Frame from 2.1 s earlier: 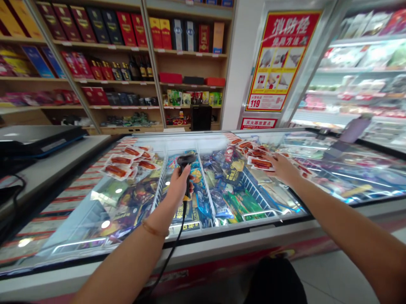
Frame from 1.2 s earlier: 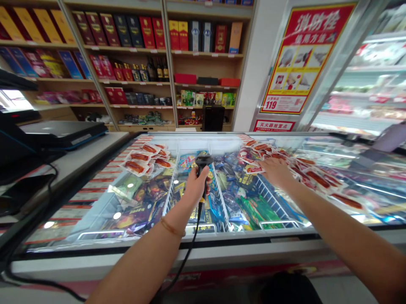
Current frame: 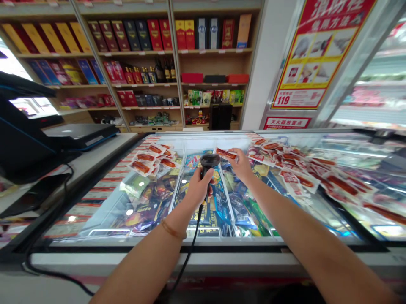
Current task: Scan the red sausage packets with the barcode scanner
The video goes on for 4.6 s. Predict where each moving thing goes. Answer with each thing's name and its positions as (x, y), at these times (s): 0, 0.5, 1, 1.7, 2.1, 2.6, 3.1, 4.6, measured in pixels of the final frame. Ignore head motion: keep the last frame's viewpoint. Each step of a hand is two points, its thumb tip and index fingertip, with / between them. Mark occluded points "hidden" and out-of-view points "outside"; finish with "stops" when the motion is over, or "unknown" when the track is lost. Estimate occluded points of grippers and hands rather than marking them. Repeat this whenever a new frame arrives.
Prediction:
black corded barcode scanner: (209, 166) (211, 166) (185, 160) (97, 172) (176, 158) (197, 168) (211, 169) (216, 169)
red sausage packet: (226, 155) (226, 154) (208, 148) (157, 152) stops
red sausage packet: hidden hidden hidden hidden hidden (244, 159) (232, 157) (234, 153)
left hand: (216, 168)/(210, 173) (217, 170)/(211, 174) (189, 154)/(189, 165) (103, 165)/(105, 176) (181, 153)/(179, 162) (203, 164)/(199, 173) (217, 173)/(209, 177) (220, 177)/(214, 179)
right hand: (228, 158)/(228, 152) (228, 157)/(228, 151) (210, 151)/(209, 144) (155, 153)/(156, 148) (234, 158)/(235, 150) (247, 164)/(246, 160) (236, 158)/(234, 155) (239, 156)/(236, 152)

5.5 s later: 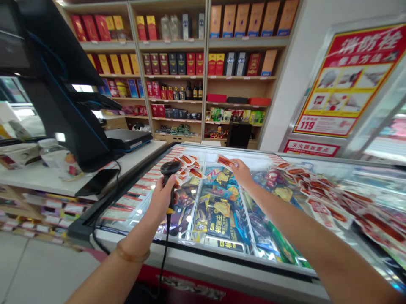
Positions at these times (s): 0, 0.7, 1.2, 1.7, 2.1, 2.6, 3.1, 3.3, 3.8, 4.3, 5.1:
black corded barcode scanner: (170, 175) (155, 174) (218, 173) (226, 181) (229, 184) (235, 186) (242, 188) (244, 188) (243, 188) (196, 167) (156, 171)
red sausage packet: (225, 161) (187, 159) (188, 159) (188, 159) (188, 159) (188, 159) (188, 159) (188, 159) (188, 159) hidden hidden
red sausage packet: hidden hidden hidden hidden (258, 195) (258, 196) (264, 179) (265, 177) (264, 178) (235, 170) (188, 161)
left hand: (177, 174)/(172, 181) (160, 173)/(158, 182) (226, 172)/(218, 179) (234, 183)/(226, 187) (238, 185)/(229, 189) (242, 191)/(233, 193) (247, 196)/(237, 197) (248, 197)/(238, 198) (248, 197)/(239, 197) (202, 167)/(196, 174) (161, 167)/(160, 176)
right hand: (231, 164)/(229, 162) (197, 158)/(195, 159) (255, 184)/(253, 180) (298, 196)/(297, 192) (259, 187)/(258, 186) (257, 201)/(263, 198) (264, 183)/(265, 176) (265, 181)/(267, 174) (264, 182)/(266, 174) (235, 175)/(237, 171) (206, 165)/(206, 159)

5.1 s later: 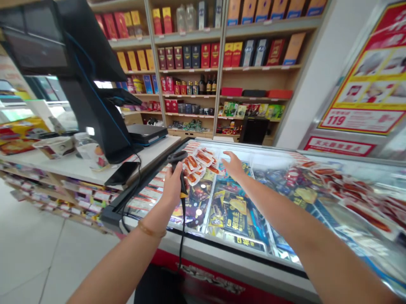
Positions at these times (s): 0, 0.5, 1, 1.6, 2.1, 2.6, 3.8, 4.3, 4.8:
black corded barcode scanner: (178, 164) (259, 170) (260, 177) (261, 178) (279, 183) (279, 184) (178, 162) (252, 165) (284, 184)
red sausage packet: (368, 218) (368, 218) (334, 208) (298, 198) (305, 180) (307, 179) (209, 161) (237, 171) (237, 171)
left hand: (183, 161)/(180, 169) (267, 169)/(257, 176) (269, 179)/(256, 183) (270, 182)/(257, 185) (285, 193)/(272, 194) (285, 195)/(272, 194) (184, 160)/(181, 168) (262, 163)/(252, 171) (296, 191)/(280, 193)
right hand: (223, 160)/(223, 154) (306, 190)/(311, 184) (305, 193)/(300, 187) (294, 203)/(293, 195) (296, 184)/(294, 175) (298, 182)/(296, 173) (210, 153)/(211, 146) (284, 183)/(281, 175) (325, 196)/(325, 190)

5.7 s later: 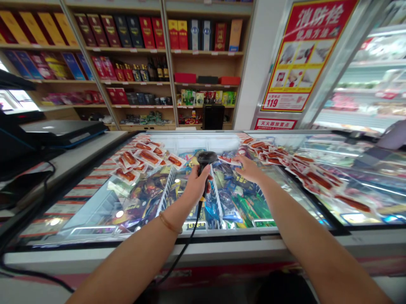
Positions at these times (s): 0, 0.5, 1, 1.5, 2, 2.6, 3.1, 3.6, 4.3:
black corded barcode scanner: (206, 163) (207, 163) (212, 163) (209, 163) (140, 159) (122, 160) (177, 150) (202, 162) (200, 163)
red sausage packet: (229, 160) (234, 155) (233, 150) (230, 155) (182, 158) (168, 149) stops
left hand: (212, 164)/(206, 170) (213, 165)/(207, 171) (218, 169)/(211, 173) (216, 166)/(209, 172) (144, 163)/(144, 169) (124, 161)/(129, 169) (182, 150)/(181, 160) (207, 166)/(201, 171) (205, 167)/(200, 172)
right hand: (237, 169)/(233, 160) (241, 157)/(242, 159) (242, 153)/(242, 158) (239, 156)/(238, 151) (185, 161)/(184, 157) (175, 153)/(174, 149) (212, 155)/(212, 148) (260, 160)/(265, 159) unknown

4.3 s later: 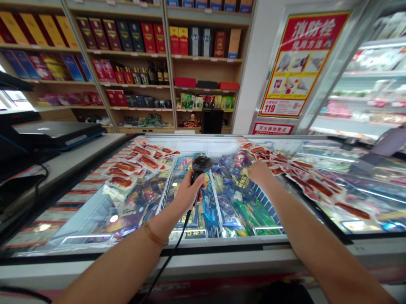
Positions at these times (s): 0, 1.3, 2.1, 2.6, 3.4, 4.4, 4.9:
black corded barcode scanner: (200, 169) (210, 171) (177, 159) (111, 162) (206, 169) (209, 170) (209, 171)
red sausage packet: hidden (231, 156) (208, 153) (164, 154) hidden hidden hidden
left hand: (206, 174)/(200, 178) (211, 180)/(206, 184) (182, 158)/(179, 167) (117, 160)/(119, 171) (213, 170)/(206, 176) (215, 174)/(207, 179) (215, 175)/(208, 180)

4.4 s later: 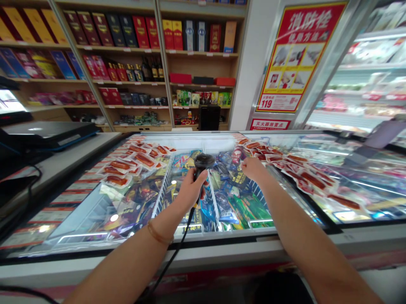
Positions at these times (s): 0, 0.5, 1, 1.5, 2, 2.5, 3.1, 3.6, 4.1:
black corded barcode scanner: (203, 166) (203, 167) (204, 167) (204, 164) (208, 165) (184, 157) (102, 161) (190, 150) (205, 163)
red sausage packet: hidden (211, 175) (212, 177) (227, 153) (227, 151) (209, 155) (155, 151) hidden hidden
left hand: (209, 170)/(202, 175) (209, 170)/(203, 176) (209, 171)/(203, 176) (207, 170)/(201, 176) (211, 173)/(205, 177) (188, 156)/(185, 166) (107, 160)/(112, 170) (197, 149)/(194, 159) (210, 167)/(205, 173)
right hand: (240, 164)/(239, 164) (219, 170)/(215, 161) (214, 182)/(210, 172) (232, 158)/(232, 155) (232, 157)/(232, 152) (212, 157)/(213, 155) (159, 152)/(157, 152) (232, 160)/(230, 158) (249, 161)/(251, 164)

